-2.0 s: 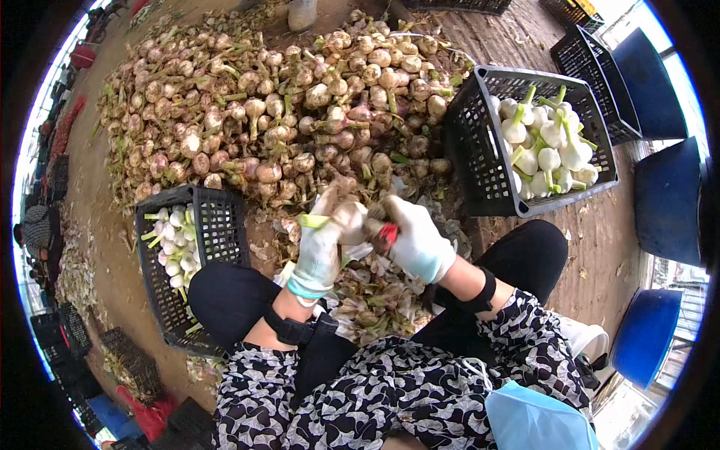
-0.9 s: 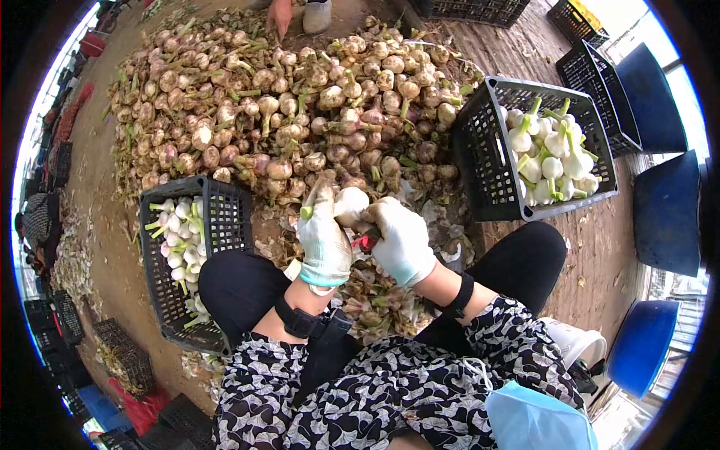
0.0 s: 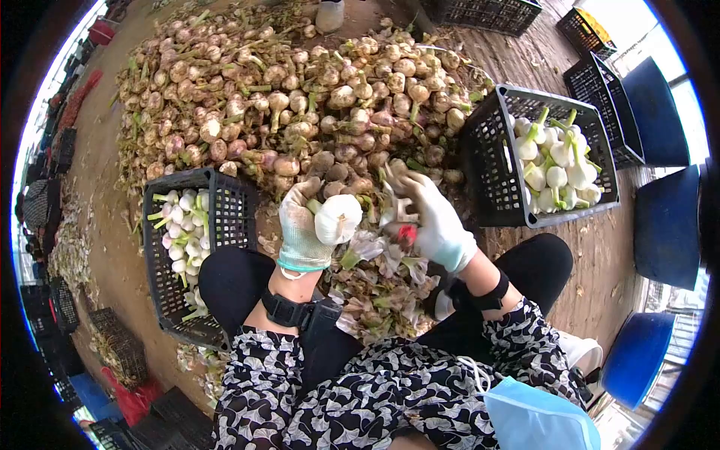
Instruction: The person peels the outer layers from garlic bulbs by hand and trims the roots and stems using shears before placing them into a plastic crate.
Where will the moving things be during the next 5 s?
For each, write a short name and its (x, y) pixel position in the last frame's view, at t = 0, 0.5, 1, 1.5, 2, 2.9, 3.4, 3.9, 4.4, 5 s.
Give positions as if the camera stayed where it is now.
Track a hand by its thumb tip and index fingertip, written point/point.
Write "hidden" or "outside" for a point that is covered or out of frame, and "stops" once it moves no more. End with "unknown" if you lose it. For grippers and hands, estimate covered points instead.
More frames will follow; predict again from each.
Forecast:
red-handled shears: (405, 234) (399, 240) (428, 157) (389, 200) (447, 193) (457, 202) (453, 210) (469, 201) (407, 222) (472, 196)
garlic bulb with short stem: (338, 218) (356, 214) hidden hidden hidden hidden hidden hidden hidden hidden
left hand: (310, 180)/(328, 173) (323, 180)/(333, 161) (310, 173)/(319, 165) (320, 175)/(328, 168) (362, 188)/(399, 188) (411, 234)/(391, 189) (414, 240)/(393, 187) (412, 244)/(395, 194) (353, 192)/(381, 192) (381, 207)/(397, 186)
right hand: (393, 224)/(398, 184) (373, 230)/(377, 196) (420, 169)/(417, 163) (401, 187)/(401, 175) (433, 207)/(399, 192) (425, 192)/(416, 184) (420, 197)/(413, 190) (428, 197)/(428, 187) (401, 219)/(397, 205) (441, 208)/(424, 199)

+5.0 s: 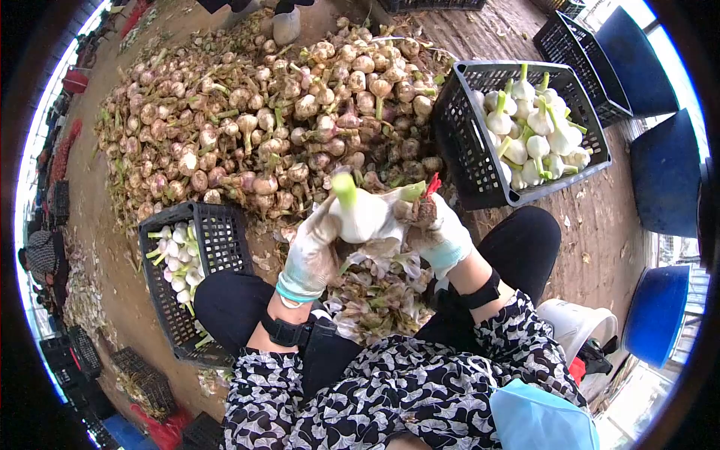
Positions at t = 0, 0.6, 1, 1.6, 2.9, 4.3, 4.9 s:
red-handled shears: (431, 188) (402, 210) (412, 214) (401, 219) (401, 222) (427, 204) (442, 242)
large garlic bulb with green stem: (360, 216) (350, 234) (358, 236) (355, 225) (340, 226) (341, 217) (474, 88)
left hand: (332, 218)/(355, 191) (337, 242)/(340, 206) (347, 238)/(353, 213) (363, 235)/(349, 205) (314, 211)/(330, 198) (336, 190)/(363, 182) (443, 241)/(440, 227)
right hand: (399, 207)/(380, 200) (387, 220)/(385, 204) (377, 222)/(380, 209) (375, 217)/(384, 219) (357, 226)/(355, 201) (409, 225)/(397, 215) (416, 221)/(434, 190)

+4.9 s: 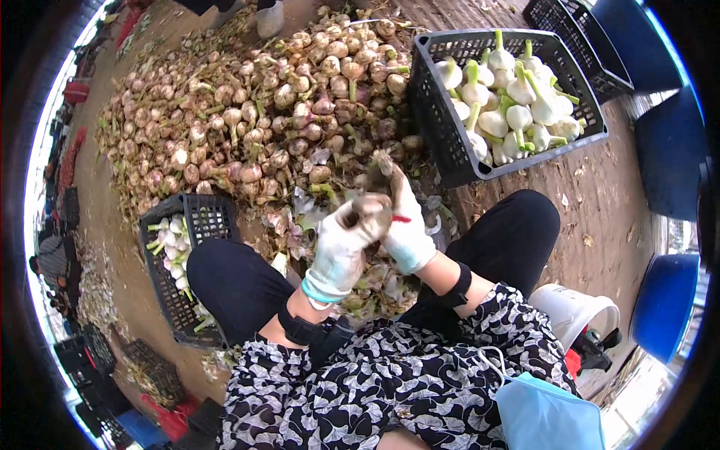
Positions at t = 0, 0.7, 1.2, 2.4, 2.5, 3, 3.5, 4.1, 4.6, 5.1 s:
red-handled shears: (399, 218) (355, 190) (329, 160) (334, 193) (337, 186) (342, 172) (360, 216) (348, 176) (364, 170) (360, 170)
small garlic bulb with thin stem: hidden hidden (295, 175) (288, 198) (292, 196) (281, 203) (282, 207) (294, 206) (298, 208) (301, 202)
left hand: (382, 215)/(384, 201) (259, 200)/(267, 187) (266, 201)/(286, 194) (274, 195)/(291, 179) (264, 185)/(298, 182) (252, 203)/(292, 181) (280, 221)/(289, 181) (293, 221)/(297, 186) (293, 218)/(292, 182) (286, 213)/(293, 178)
right hand: (368, 197)/(390, 166) (362, 180)/(360, 172) (316, 166)/(303, 158) (301, 190)/(306, 177) (306, 191)/(312, 181) (300, 192)/(299, 192) (349, 207)/(361, 203) (318, 192)/(322, 197) (335, 178)/(340, 178) (337, 183)/(341, 174)

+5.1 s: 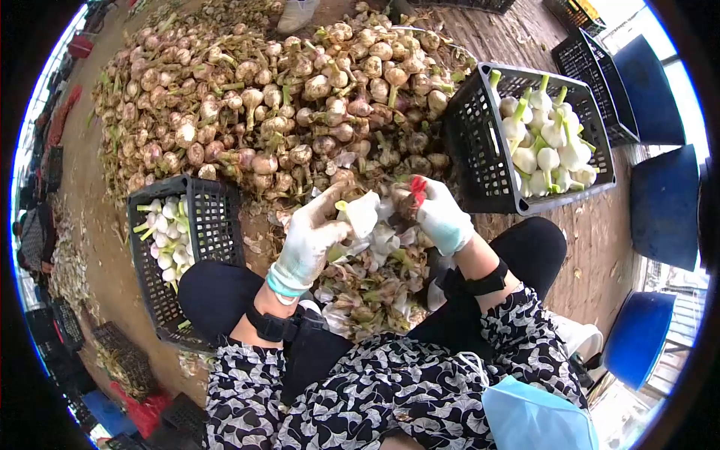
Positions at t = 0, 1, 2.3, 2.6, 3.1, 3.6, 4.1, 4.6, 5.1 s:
red-handled shears: (417, 189) (427, 210) (426, 196) (411, 208) (394, 217) (403, 228) (388, 246) (423, 202) (364, 254)
small garlic bulb with thin stem: (360, 216) (135, 239) hidden hidden hidden hidden hidden hidden hidden
small garlic bulb with green stem: hidden hidden (351, 208) (355, 207) (342, 206) (350, 217) (348, 226) (355, 218) (340, 221)
left hand: (348, 228)/(349, 186) (144, 209)/(105, 225) (364, 230)/(339, 174) (369, 229)/(343, 177) (314, 187)/(350, 187) (378, 232)/(355, 187) (355, 244)/(349, 195) (357, 237)/(349, 196) (332, 205)/(339, 183)
right hand: (394, 199)/(393, 188) (439, 216)/(444, 213) (386, 187)/(373, 178) (383, 197)/(379, 180) (369, 225)/(370, 204) (384, 216)/(386, 204) (399, 230)/(398, 221) (391, 204)/(390, 201) (364, 227)/(373, 218)

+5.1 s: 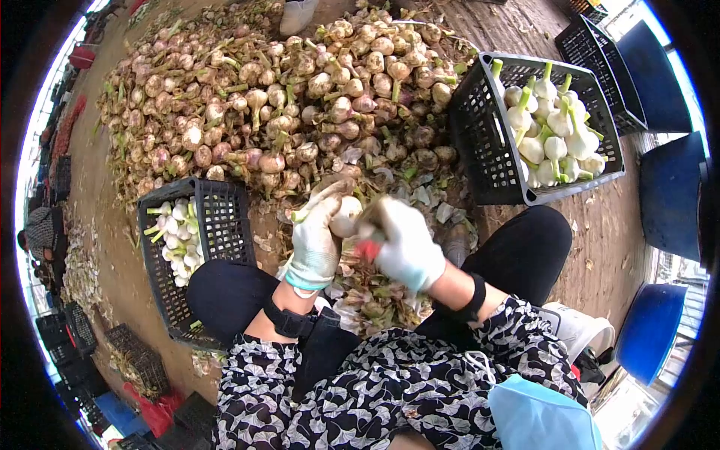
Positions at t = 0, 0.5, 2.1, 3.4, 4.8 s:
red-handled shears: (369, 249) (368, 242) (440, 122) (422, 194) (456, 168)
small garlic bulb with green stem: (344, 216) (320, 223) hidden hidden hidden
large garlic bulb with long stem: hidden hidden (375, 176) (366, 201) (371, 209)
left hand: (335, 200)/(342, 178) (307, 194)/(326, 185) (323, 187)/(347, 180) (330, 182)/(367, 183) (357, 213)/(376, 179)
right hand: (368, 221)/(377, 212) (347, 224)/(348, 189) (416, 146)/(397, 130) (391, 199)/(389, 183) (424, 178)/(413, 173)

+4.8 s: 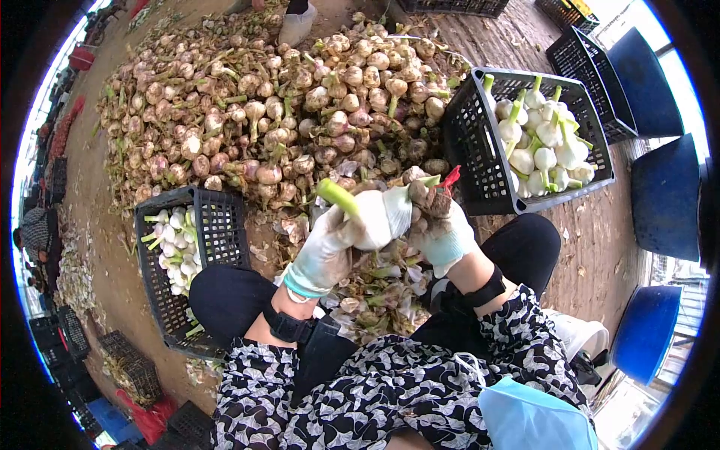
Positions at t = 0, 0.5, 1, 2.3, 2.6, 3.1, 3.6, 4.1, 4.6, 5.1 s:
red-handled shears: (449, 180) (436, 172) (411, 221) (403, 212) (437, 166) (410, 195) (420, 188) (431, 180) (425, 205) (428, 200)
large garlic bulb with long stem: (369, 219) (366, 226) (364, 229) (357, 228) (352, 215) (340, 223) (524, 142) (520, 155) stops
pinkish garlic bulb: hidden hidden hidden hidden hidden hidden hidden (419, 204) (367, 204) (375, 203)
left hand: (357, 223)/(373, 191) (362, 246)/(369, 198) (374, 249)/(362, 205) (344, 202)/(348, 192) (326, 199)/(345, 187) (324, 198)/(340, 190) (391, 158)/(437, 145) (346, 202)/(363, 204) (379, 224)/(353, 182) (391, 228)/(358, 178)
right hand: (418, 190)/(409, 186) (417, 179)/(408, 173) (372, 223)/(370, 205) (369, 210)/(374, 198) (429, 166)/(418, 167) (394, 199)/(391, 202) (433, 256)/(432, 250) (414, 205)/(408, 200) (394, 192)/(393, 179) (396, 196)/(394, 185)

